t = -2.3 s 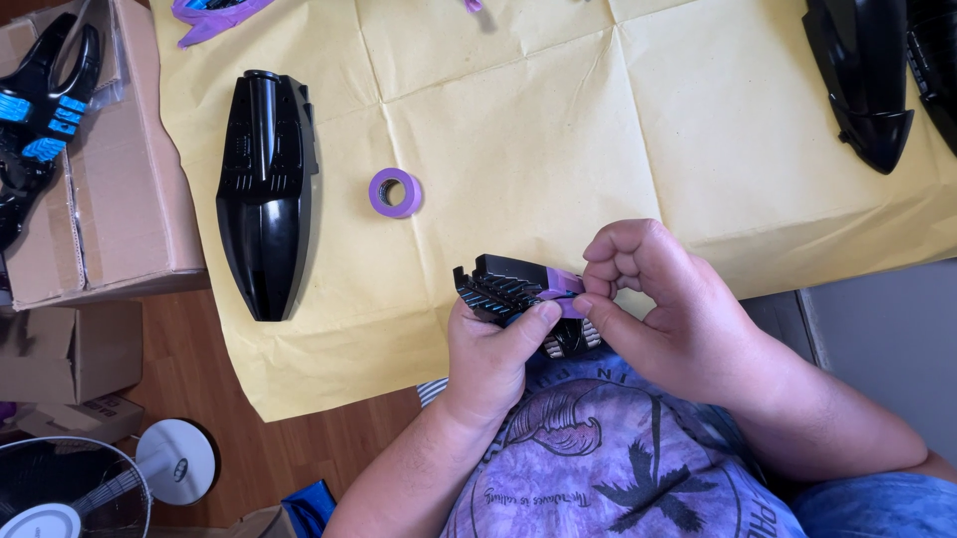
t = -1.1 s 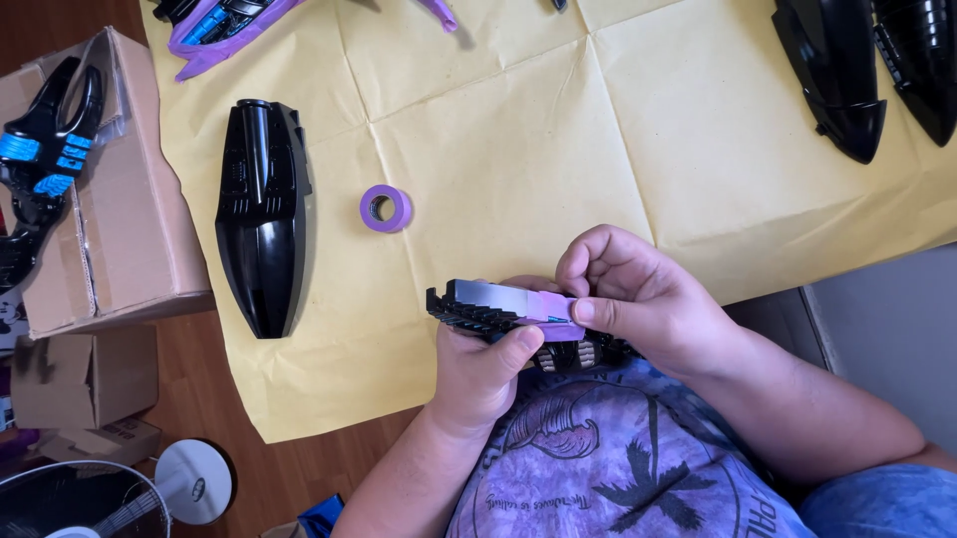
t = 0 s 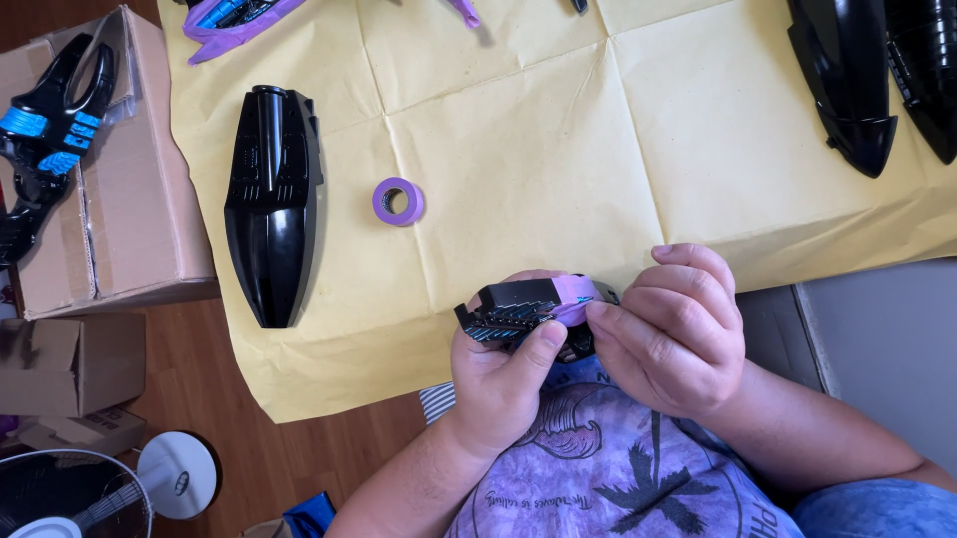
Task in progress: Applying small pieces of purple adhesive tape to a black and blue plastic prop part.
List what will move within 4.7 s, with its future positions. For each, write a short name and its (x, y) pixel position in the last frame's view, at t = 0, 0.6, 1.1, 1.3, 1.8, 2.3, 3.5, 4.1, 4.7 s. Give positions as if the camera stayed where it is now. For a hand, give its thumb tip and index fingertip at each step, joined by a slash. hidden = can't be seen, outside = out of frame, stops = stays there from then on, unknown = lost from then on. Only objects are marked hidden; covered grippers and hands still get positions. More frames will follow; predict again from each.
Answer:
black and blue plastic cockpit part: (538, 309) (533, 302) (536, 291) (546, 296) (552, 295) (562, 294) (511, 291) (508, 306) (574, 216)
left hand: (559, 321)/(562, 286) (560, 315)/(559, 288) (550, 303)/(551, 273) (535, 296)/(550, 272) (530, 295)/(546, 267) (532, 281)/(554, 252) (473, 282)/(477, 227) (452, 308)/(471, 236) (582, 321)/(531, 194)
right hand: (595, 312)/(599, 312) (595, 312)/(578, 305) (606, 307)/(581, 294) (641, 285)/(616, 285) (605, 301)/(599, 254) (593, 285)/(575, 225) (579, 335)/(567, 290) (583, 398)/(576, 300) (546, 357)/(553, 345)

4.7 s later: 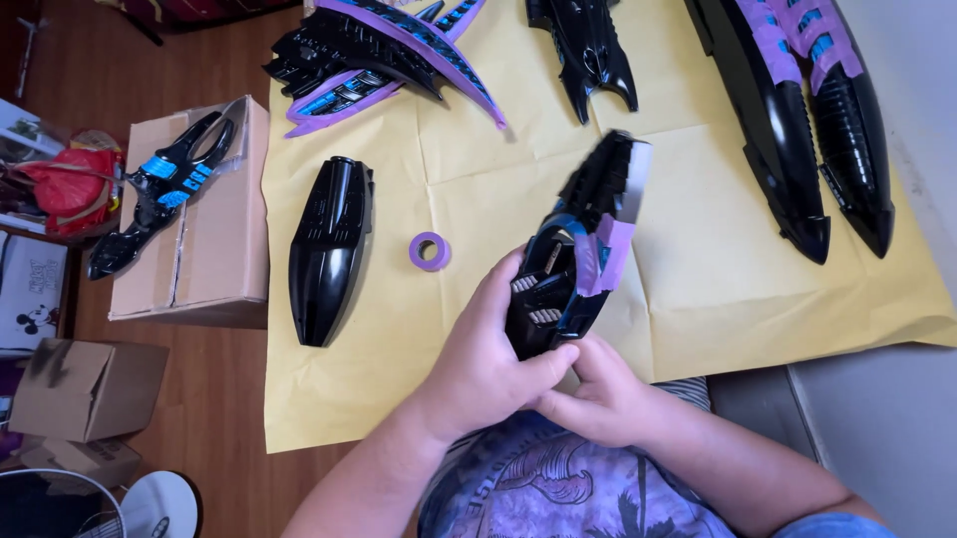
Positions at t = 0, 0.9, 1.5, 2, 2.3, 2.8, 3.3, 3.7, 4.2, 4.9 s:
black and blue plastic cockpit part: (568, 269) (506, 266) (505, 183) stops
roll of purple tape: (429, 251) (429, 251) (429, 251) (431, 251) (449, 260) (488, 270) (487, 272) (489, 278) (476, 287) (480, 286)
left hand: (568, 344)/(535, 246) (454, 306)/(494, 237) (476, 220)/(499, 150) (438, 274)/(434, 257) (457, 276)/(445, 268) (501, 289)/(489, 281) (496, 287)/(485, 284) (498, 293)/(487, 290) (490, 284)/(473, 297) (482, 281)/(474, 298)
right hand: (540, 386)/(547, 377) (639, 290)/(637, 273) (626, 287)/(625, 268) (609, 295)/(603, 278) (528, 289)/(522, 273) (501, 279)/(501, 273) (499, 281)/(507, 280) (512, 271)/(511, 275) (521, 278)/(519, 252) (503, 297)/(503, 305)

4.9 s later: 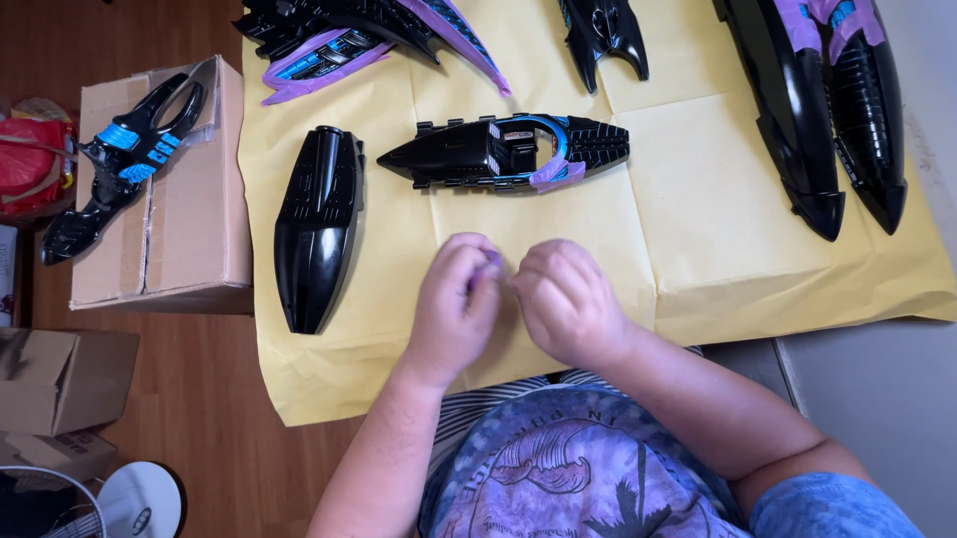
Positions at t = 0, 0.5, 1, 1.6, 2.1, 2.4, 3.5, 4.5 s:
black and blue plastic cockpit part: (504, 152) (504, 152) (533, 141) (553, 161) (560, 160) (561, 157) (563, 155) (564, 150)
roll of purple tape: (487, 266) hidden hidden (435, 236) stops
small piece of purple tape: (516, 275) (620, 196) (604, 211) (586, 193) stops
left hand: (490, 261)/(481, 279) (488, 216)/(479, 179) (541, 192)/(530, 168) (567, 200)/(559, 171) (581, 196)/(564, 174) (581, 195)/(565, 175) (576, 192)/(563, 176) (570, 187)/(564, 178)
right hand: (514, 278)/(513, 286) (620, 206)/(624, 194) (610, 209)/(612, 208) (593, 197)/(636, 179) (595, 191)/(634, 185) (595, 190)/(634, 187) (593, 190)/(631, 189) (594, 195)/(634, 200)

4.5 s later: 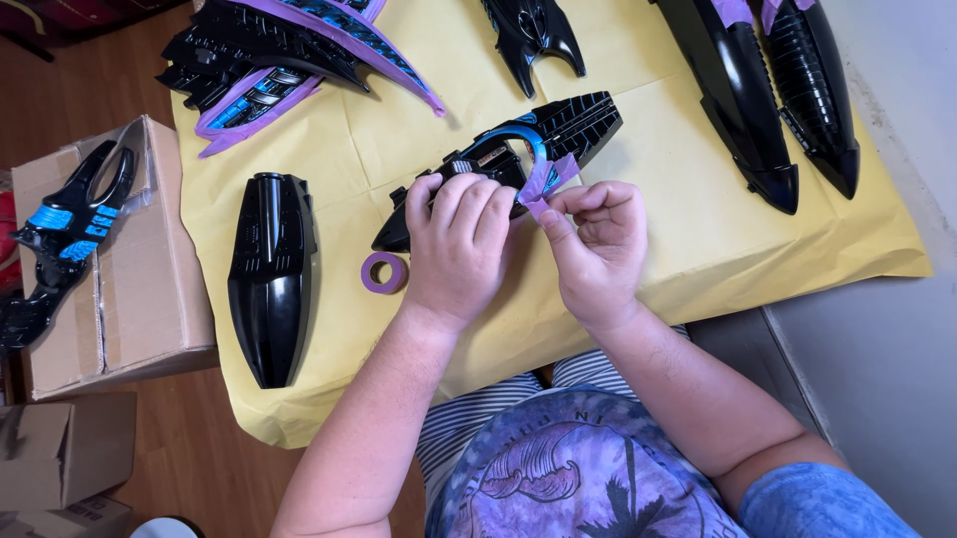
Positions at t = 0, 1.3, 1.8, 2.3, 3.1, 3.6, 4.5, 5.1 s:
black and blue plastic cockpit part: (504, 167) (504, 170) (510, 184) (510, 186) (500, 173) (470, 186) (445, 206) (445, 206)
roll of purple tape: (383, 272) (383, 272) (383, 272) (383, 272) (383, 272) (383, 272) (362, 304) (435, 311)
small piece of purple tape: (537, 208) (533, 203) (530, 206) (544, 210) (536, 208) (521, 212) (494, 219) (494, 219)
left hand: (516, 205)/(508, 196) (525, 219)/(511, 205) (530, 228)/(513, 202) (533, 198)/(510, 223) (545, 217)/(510, 222) (511, 223)/(494, 213) (393, 320)/(379, 308) (458, 324)/(447, 318)
right hand: (544, 206)/(584, 206) (549, 204)/(585, 202) (539, 211)/(587, 199) (545, 208)/(586, 198) (599, 194)/(619, 156) (608, 182)/(613, 146) (515, 271)/(512, 251) (466, 309)/(467, 303)

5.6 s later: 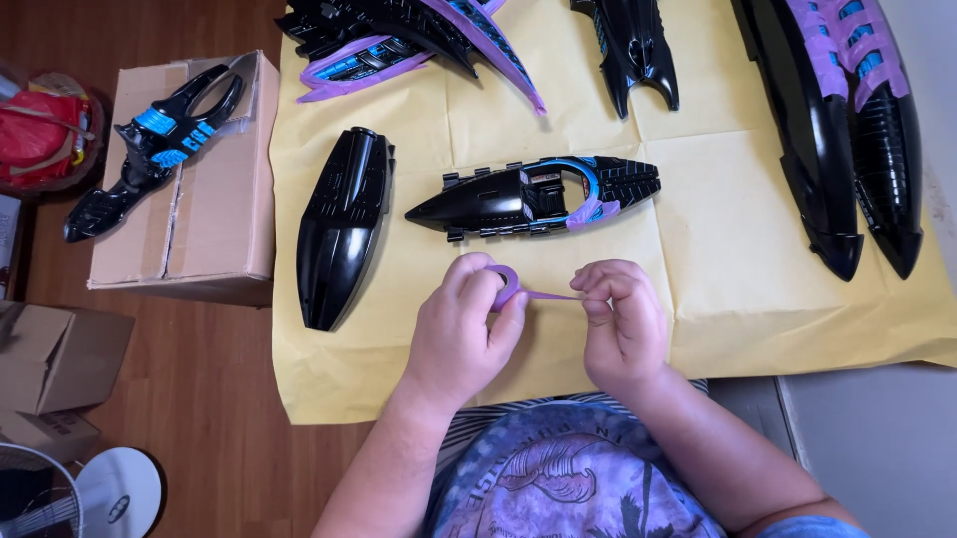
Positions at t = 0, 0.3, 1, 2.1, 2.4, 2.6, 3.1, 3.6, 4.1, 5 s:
roll of purple tape: (499, 287) (516, 291) (512, 306) (429, 269) stops
small piece of purple tape: (550, 296) (561, 279) hidden (612, 198) (596, 206) (593, 204) (592, 205) (595, 208) (605, 206) (606, 206)
left hand: (525, 293)/(499, 303) (541, 302)/(513, 312) (513, 305)/(504, 323) (594, 237)/(570, 221) (593, 233)/(569, 222) (592, 235)/(569, 221) (593, 235)/(569, 221) (593, 220)/(570, 224) (586, 221)/(595, 196) (586, 226)/(586, 198)
right hand: (590, 292)/(587, 306) (586, 297)/(596, 255) (568, 355)/(565, 357) (621, 197)/(603, 141) (603, 204)/(587, 163) (604, 204)/(589, 164) (604, 202)/(592, 163) (604, 206)/(608, 168) (616, 206)/(628, 157) (599, 213)/(621, 154)

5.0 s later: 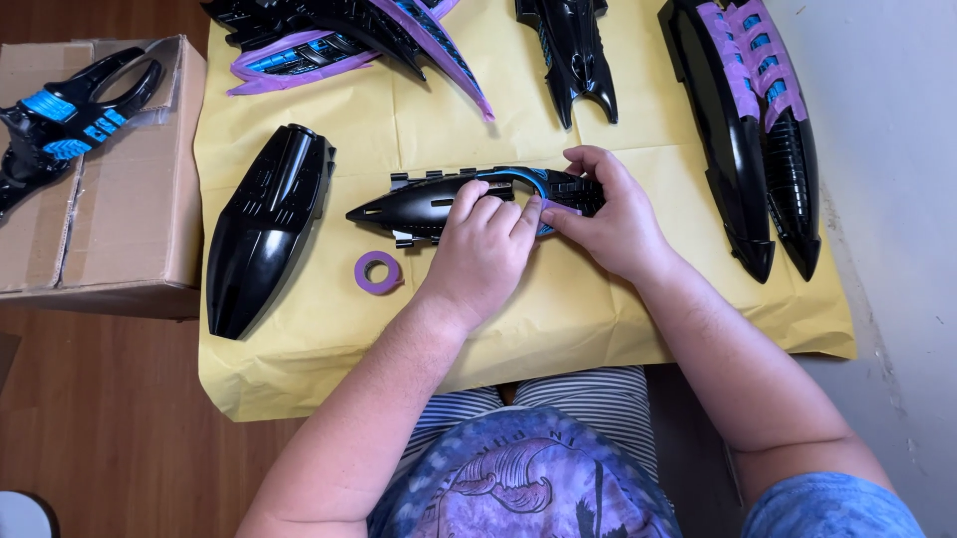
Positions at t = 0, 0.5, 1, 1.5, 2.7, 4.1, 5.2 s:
black and blue plastic cockpit part: (478, 205) (481, 206) (480, 204) (507, 209) (506, 216) (506, 216) (490, 221)
roll of purple tape: (377, 272) (377, 272) (377, 272) (377, 272) (436, 321) (476, 290) (382, 244)
small piece of purple tape: (556, 209) (554, 211) (557, 209) (536, 263) (443, 259) hidden (438, 243)
left hand: (538, 228)/(537, 201) (541, 236)/(533, 194) (545, 245)/(533, 195) (480, 277)/(479, 253) (460, 340)/(435, 329) (491, 300)/(463, 313) (467, 297)/(426, 242)
right hand: (549, 216)/(569, 159) (573, 193)/(572, 159) (587, 174)/(577, 158) (586, 278)/(591, 224) (512, 351)/(514, 317) (495, 293)/(509, 293) (528, 239)/(527, 235)

